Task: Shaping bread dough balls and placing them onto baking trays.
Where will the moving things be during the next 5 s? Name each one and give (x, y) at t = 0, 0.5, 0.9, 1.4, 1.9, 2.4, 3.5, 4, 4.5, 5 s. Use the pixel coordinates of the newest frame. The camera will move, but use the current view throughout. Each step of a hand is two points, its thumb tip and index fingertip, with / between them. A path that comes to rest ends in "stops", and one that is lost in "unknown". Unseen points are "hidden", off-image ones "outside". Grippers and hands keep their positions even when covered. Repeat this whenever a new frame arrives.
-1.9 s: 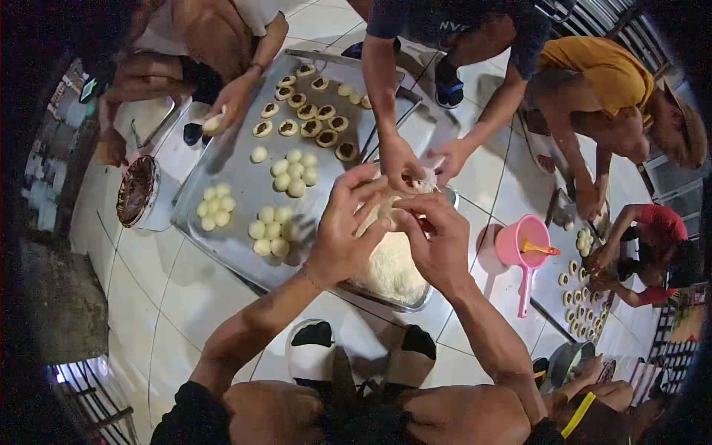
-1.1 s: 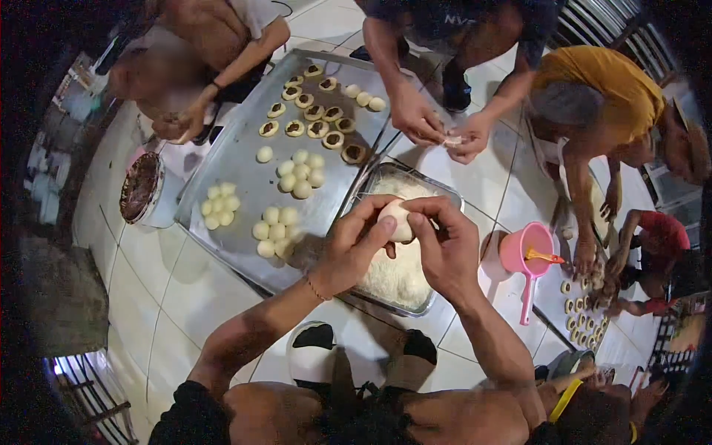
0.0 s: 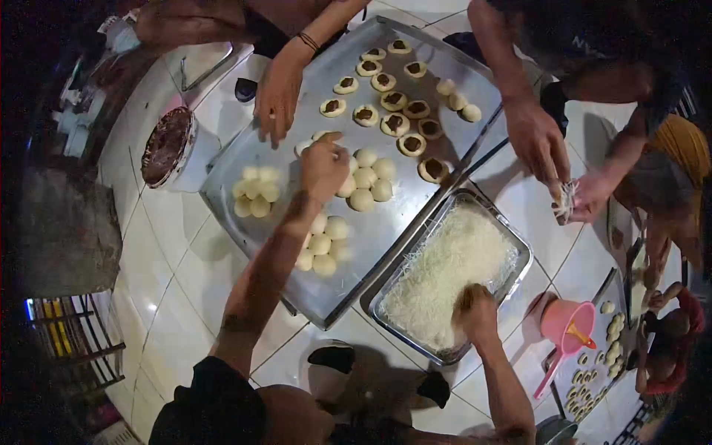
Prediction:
chocolate-filled dough piece: (365, 115) (392, 118) (429, 274) (454, 303) (473, 310) (473, 338) (355, 226) (300, 135) stops
chocolate-filled dough piece: (333, 107) (333, 107) (333, 107) (333, 107) (333, 107) (333, 107) (333, 107) (333, 107) (327, 97) (414, 215)
left hand: (337, 152)/(335, 143) (375, 126)/(379, 110) (412, 259)/(430, 254) (440, 293)/(457, 275) (435, 294)/(469, 260) (456, 318)/(474, 279) (356, 234)/(366, 207) (302, 135)/(311, 120) (325, 91)/(331, 87) (372, 176)/(409, 184)
right hand: (463, 301)/(466, 288) (477, 304)/(480, 292) (472, 292)/(471, 275) (467, 309)/(474, 291) (461, 313)/(468, 302) (483, 320)/(486, 306) (440, 319)/(440, 308) (478, 294)/(477, 285) (461, 311)/(461, 303) (463, 305)/(464, 299)

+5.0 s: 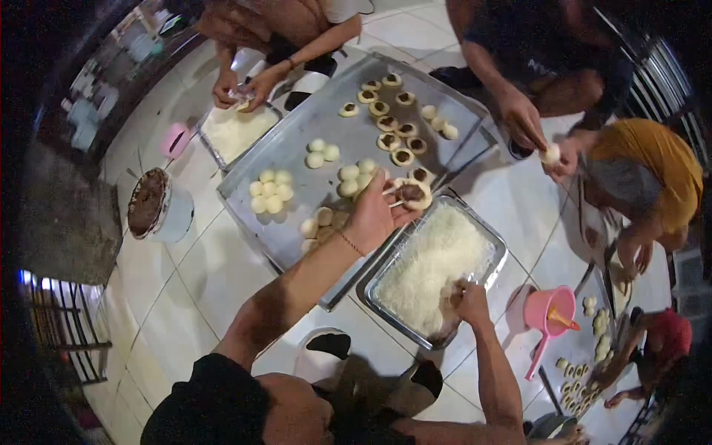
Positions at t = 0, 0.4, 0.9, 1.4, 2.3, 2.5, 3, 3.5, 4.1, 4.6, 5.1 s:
chocolate-filled dough piece: (414, 194) (449, 258) (454, 263) (465, 258) (467, 262) (473, 271) (415, 288) (307, 150) stops
chocolate-filled dough piece: (402, 157) (402, 157) (402, 157) (402, 157) (402, 157) (402, 157) (402, 157) (402, 157) (405, 155) (405, 151) (436, 247)
left hand: (381, 170)/(409, 179) (435, 243)/(441, 245) (439, 265)/(448, 246) (448, 263)/(460, 231) (460, 263)/(467, 235) (450, 264)/(461, 245) (412, 266)/(426, 267) (293, 158)/(286, 136) (394, 163)/(390, 160) (393, 151)/(400, 142) (419, 227)/(435, 239)
right hand: (457, 298)/(457, 293) (459, 274)/(459, 263) (458, 276)/(465, 254) (464, 272)/(469, 258) (474, 275)/(474, 267) (479, 278)/(477, 270) (430, 300)/(426, 281) (460, 278)/(460, 264) (454, 299)/(453, 293) (455, 301)/(455, 297) (468, 278)/(466, 273)

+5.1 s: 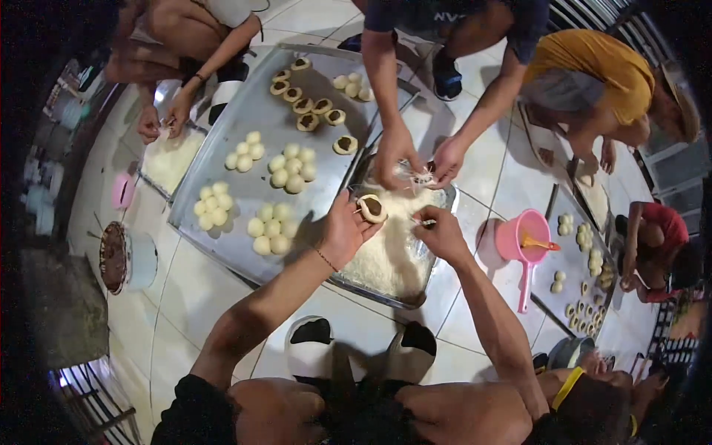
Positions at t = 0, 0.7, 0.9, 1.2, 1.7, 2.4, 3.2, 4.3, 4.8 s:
chocolate-filled dough piece: (372, 208) (397, 215) (403, 218) (392, 215) (400, 211) (386, 218) (229, 152) stops
chocolate-filled dough piece: (307, 121) (307, 121) (307, 121) (307, 121) (307, 121) (307, 121) (307, 121) (351, 196) (382, 213)
left hand: (350, 194)/(370, 201) (392, 220)/(403, 198) (389, 228)/(404, 200) (380, 220)/(383, 181) (395, 220)/(396, 188) (377, 214)/(393, 212) (233, 150)/(228, 141) (328, 184)/(356, 187) (381, 216)/(387, 203)
right hand: (418, 229)/(415, 226) (411, 232)/(408, 215) (411, 226)/(407, 215) (407, 225)/(403, 216) (414, 216)/(412, 208) (398, 226)/(395, 216) (423, 225)/(420, 211) (420, 234)/(418, 229) (397, 220)/(398, 196)

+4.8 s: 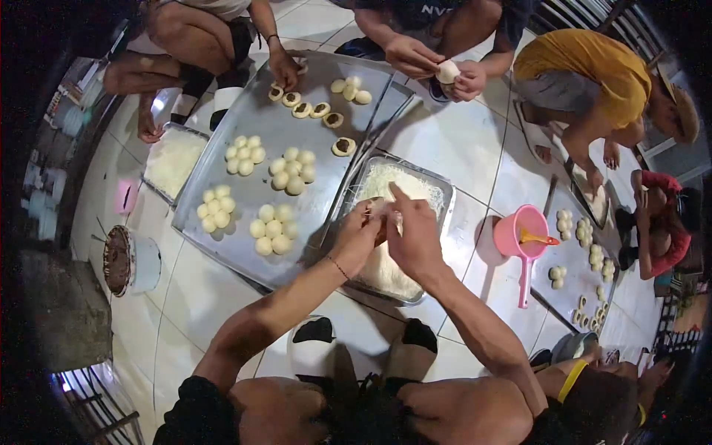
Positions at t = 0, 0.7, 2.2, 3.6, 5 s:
chocolate-filled dough piece: (379, 210) (389, 207) (392, 201) (280, 106) (277, 103)
chocolate-filled dough piece: (301, 109) (301, 109) (301, 109) (301, 109) (370, 208)
left hand: (379, 214)/(385, 202) (384, 218)/(391, 186) (378, 211)/(382, 183) (275, 95)/(269, 82) (350, 196)/(369, 201)
right hand: (395, 217)/(394, 194) (401, 221)/(400, 203) (408, 220)/(406, 213) (429, 214)/(424, 205) (412, 223)/(409, 214)

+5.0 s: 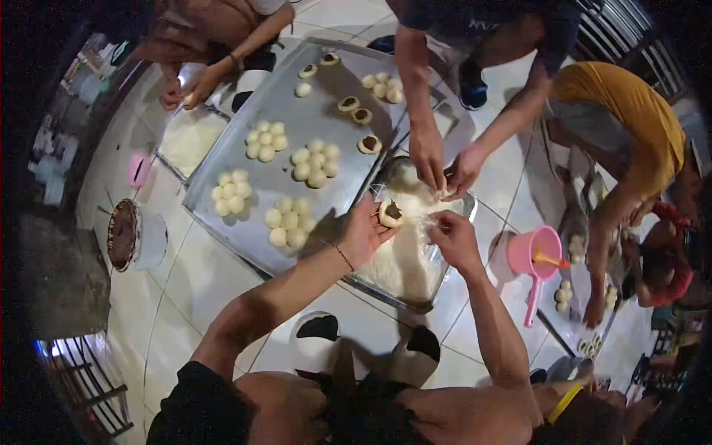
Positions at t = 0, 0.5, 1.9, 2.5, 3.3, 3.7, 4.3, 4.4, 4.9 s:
chocolate-filled dough piece: (390, 212) (401, 213) (407, 209) (383, 207) (299, 93) stops
chocolate-filled dough piece: (348, 103) (348, 103) (348, 103) (348, 103) (353, 107) (376, 135) (405, 217) (411, 219) (429, 216)
left hand: (372, 198)/(390, 205) (400, 218)/(402, 202) (401, 207)/(407, 188) (370, 184)/(386, 186) (341, 111)/(339, 110) (357, 131)/(366, 127) (405, 221)/(410, 215) (405, 219)/(413, 211) (409, 224)/(427, 193)
right hand: (430, 231)/(428, 222) (428, 231)/(427, 216) (427, 218)/(428, 204) (400, 207)/(395, 193) (425, 262)/(424, 257) (432, 260)/(432, 257) (420, 228)/(422, 213) (430, 226)/(433, 212) (432, 226)/(429, 217)

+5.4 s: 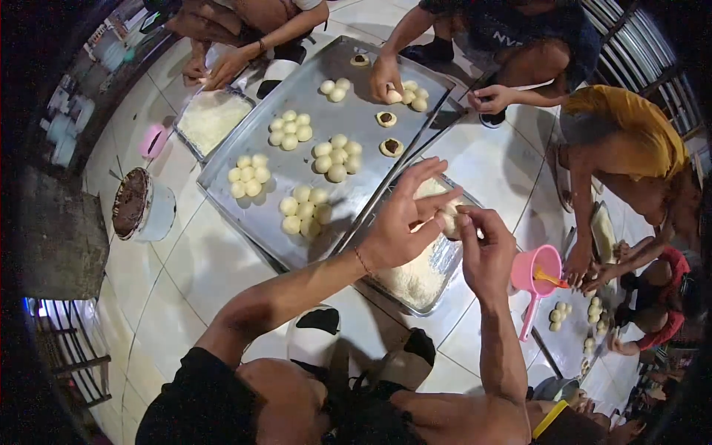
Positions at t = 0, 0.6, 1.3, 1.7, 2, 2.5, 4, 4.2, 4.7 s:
chocolate-filled dough piece: (451, 218) (456, 204) (460, 198) (383, 146) (323, 93) (336, 87) stops
chocolate-filled dough piece: (386, 118) (386, 118) (386, 118) (386, 118) (386, 118) (392, 119) (429, 218) (440, 223) (450, 218)
left hand: (441, 217)/(442, 168) (442, 221)/(447, 182) (441, 204)/(454, 197) (381, 163)/(378, 156) (321, 104)/(312, 92) (370, 127)/(370, 132) (426, 221)/(429, 212) (429, 224)/(436, 211) (430, 211)/(444, 184)
right hand: (458, 225)/(459, 216) (463, 221)/(465, 210) (459, 215)/(458, 202) (428, 212)/(427, 190) (464, 230)/(462, 223) (431, 270)/(433, 263) (436, 229)/(441, 215) (448, 238)/(451, 223) (449, 232)/(448, 224)

